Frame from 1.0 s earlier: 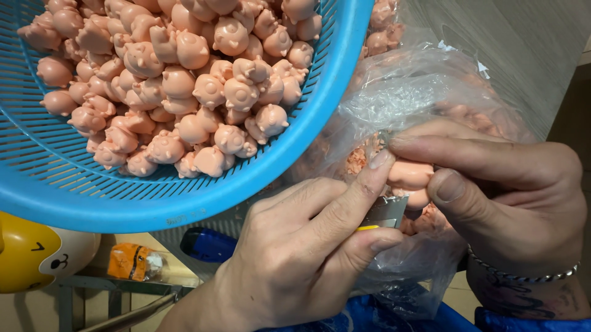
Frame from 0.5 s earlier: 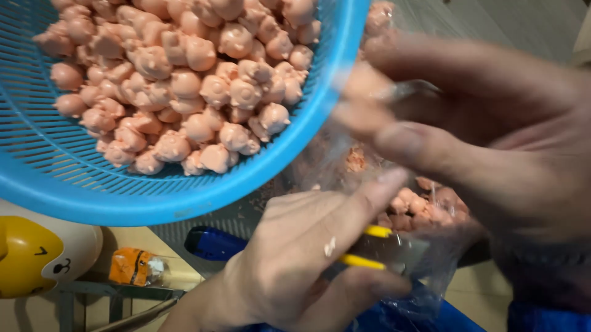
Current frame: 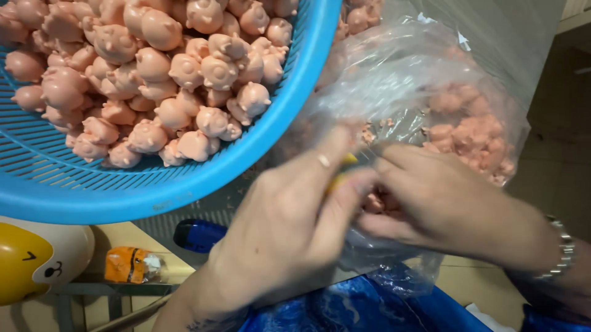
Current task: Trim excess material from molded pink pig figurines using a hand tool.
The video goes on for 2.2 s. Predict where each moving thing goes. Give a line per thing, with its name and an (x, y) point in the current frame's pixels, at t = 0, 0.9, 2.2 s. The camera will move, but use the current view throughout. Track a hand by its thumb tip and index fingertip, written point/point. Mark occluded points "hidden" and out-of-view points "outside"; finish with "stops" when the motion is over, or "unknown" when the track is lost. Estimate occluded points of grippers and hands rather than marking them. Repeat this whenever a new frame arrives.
yellow utility knife: (349, 164) (353, 170) (337, 141)
clear plastic bag of pink figurines: (420, 138) (416, 168) (418, 159)
left hand: (357, 186)/(356, 122) (363, 172)/(346, 106) (347, 156)/(332, 114)
right hand: (362, 220)/(381, 195) (368, 112)/(404, 133) (376, 148)/(373, 117)

